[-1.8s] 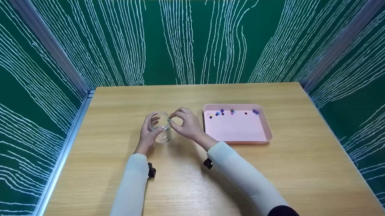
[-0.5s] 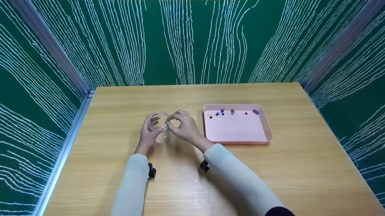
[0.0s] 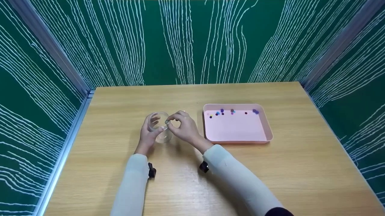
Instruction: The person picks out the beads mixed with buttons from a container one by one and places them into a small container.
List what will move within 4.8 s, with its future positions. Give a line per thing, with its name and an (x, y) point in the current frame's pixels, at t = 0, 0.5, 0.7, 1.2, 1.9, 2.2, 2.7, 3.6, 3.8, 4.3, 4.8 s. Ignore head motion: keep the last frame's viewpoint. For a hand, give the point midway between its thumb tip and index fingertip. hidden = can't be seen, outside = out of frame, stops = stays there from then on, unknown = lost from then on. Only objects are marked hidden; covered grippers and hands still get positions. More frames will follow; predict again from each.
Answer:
small green bead: (167, 122) (168, 123) (158, 140) hidden hidden hidden hidden hidden hidden hidden hidden
right hand: (176, 121) (176, 121) (175, 119) (178, 118) (190, 115) (194, 114) (199, 112) (209, 110) (212, 109) (223, 108) (230, 108)

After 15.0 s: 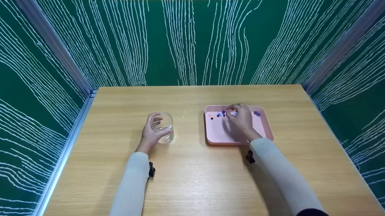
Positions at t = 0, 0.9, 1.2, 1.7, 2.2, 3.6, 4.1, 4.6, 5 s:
small orange-red bead: (226, 110) (219, 110) (216, 109) (211, 109) (203, 108) (183, 110) (179, 111) (174, 114) (173, 116)
right hand: (235, 109) (228, 109) (225, 109) (219, 108) (211, 106) (192, 108) (188, 109) (183, 112) (181, 114)

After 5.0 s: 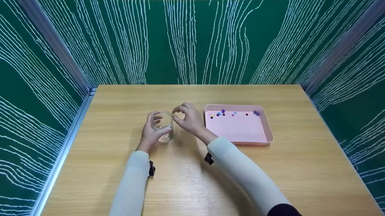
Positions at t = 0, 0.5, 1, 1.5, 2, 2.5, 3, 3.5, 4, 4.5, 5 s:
small orange-red bead: (173, 115) (171, 116) (170, 116) (170, 116) (170, 116) (170, 116) (171, 116) (163, 141) stops
right hand: (181, 113) (180, 114) (179, 115) (179, 115) (179, 115) (179, 115) (179, 115) (179, 113) (179, 111) (184, 109) (190, 108)

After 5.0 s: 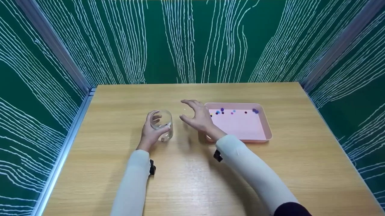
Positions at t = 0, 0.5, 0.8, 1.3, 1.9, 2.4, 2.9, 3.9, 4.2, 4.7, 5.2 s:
right hand: (189, 106) (194, 106) (197, 105) (201, 105) (207, 106) (214, 105) (218, 105) (227, 108) stops

